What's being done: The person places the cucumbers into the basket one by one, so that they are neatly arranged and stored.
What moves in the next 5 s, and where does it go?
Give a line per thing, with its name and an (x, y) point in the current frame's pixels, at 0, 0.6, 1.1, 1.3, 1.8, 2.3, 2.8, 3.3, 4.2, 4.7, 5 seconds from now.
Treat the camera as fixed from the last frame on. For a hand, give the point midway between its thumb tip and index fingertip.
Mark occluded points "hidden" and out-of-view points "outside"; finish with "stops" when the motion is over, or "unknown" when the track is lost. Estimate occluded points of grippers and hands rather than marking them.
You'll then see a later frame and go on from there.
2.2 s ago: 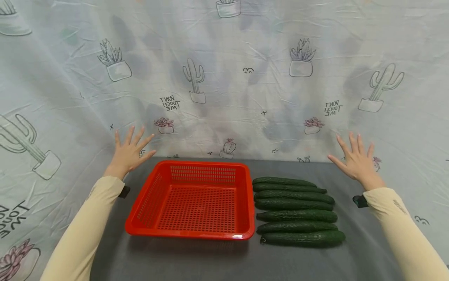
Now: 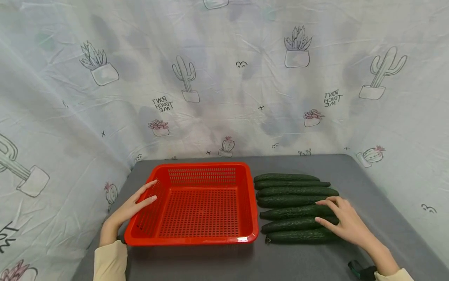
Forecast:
dark green cucumber: (305, 237) (305, 237) (305, 236) (304, 236) (307, 230) (307, 213) (295, 190) (275, 180) (241, 172) (226, 170) (217, 169)
right hand: (316, 215) (314, 239) (315, 240) (315, 241) (318, 235) (318, 218) (307, 196) (282, 182) (245, 173) (229, 170) (219, 170)

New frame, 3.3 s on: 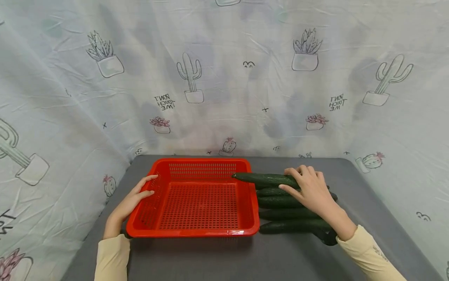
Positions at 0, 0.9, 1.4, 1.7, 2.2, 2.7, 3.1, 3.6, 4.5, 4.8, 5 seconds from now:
dark green cucumber: (275, 181) (242, 171) (227, 168) (218, 167) (207, 169) (203, 172) (202, 180) (202, 182) stops
right hand: (282, 183) (246, 172) (230, 169) (221, 168) (208, 170) (203, 172) (202, 178) (202, 181) (205, 183) (204, 181) (204, 178)

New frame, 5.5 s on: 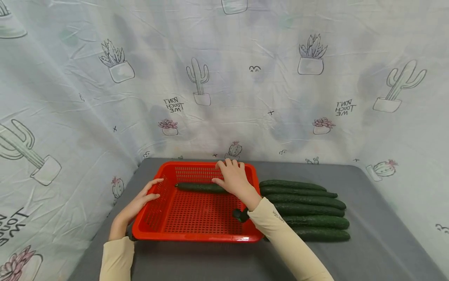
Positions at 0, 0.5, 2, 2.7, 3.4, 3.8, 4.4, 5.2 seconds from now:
dark green cucumber: (309, 234) (309, 234) (309, 234) (309, 234) (309, 235) (308, 229) (311, 221) (315, 212)
right hand: (212, 176) (224, 178) (282, 214) (302, 235) (307, 238) (308, 234) (309, 228) (310, 218)

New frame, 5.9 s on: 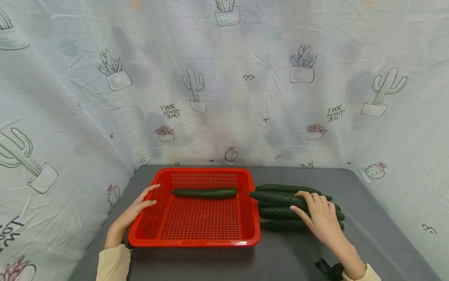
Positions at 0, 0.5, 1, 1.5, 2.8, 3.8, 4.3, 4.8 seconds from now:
dark green cucumber: (296, 201) (271, 191) (248, 188) (229, 183) (206, 191) (202, 197) (204, 200) (205, 201)
right hand: (293, 203) (267, 194) (244, 189) (225, 183) (200, 191) (197, 199) (199, 203) (201, 200)

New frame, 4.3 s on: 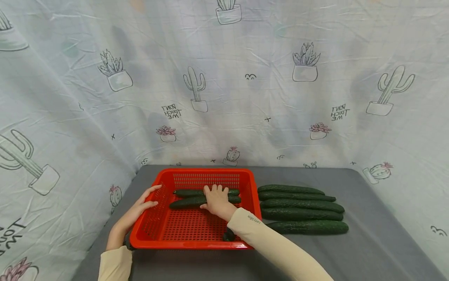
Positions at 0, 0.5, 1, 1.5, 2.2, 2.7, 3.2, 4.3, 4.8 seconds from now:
right hand: (200, 204) (202, 201) (204, 200) (203, 192) (214, 188) (226, 190) (239, 196) (276, 216) (290, 228)

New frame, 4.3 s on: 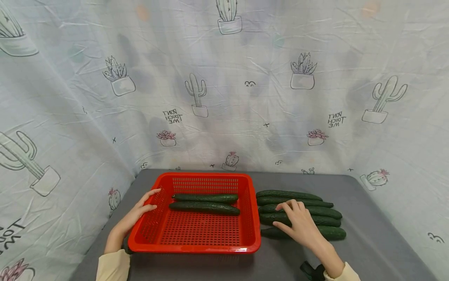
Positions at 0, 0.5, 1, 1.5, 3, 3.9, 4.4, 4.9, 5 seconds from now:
dark green cucumber: (290, 233) (290, 233) (290, 233) (303, 231) (311, 227) (317, 209) (310, 200) (296, 197) (293, 196)
right hand: (274, 220) (288, 232) (296, 236) (298, 236) (301, 230) (305, 211) (299, 203) (283, 199) (280, 198)

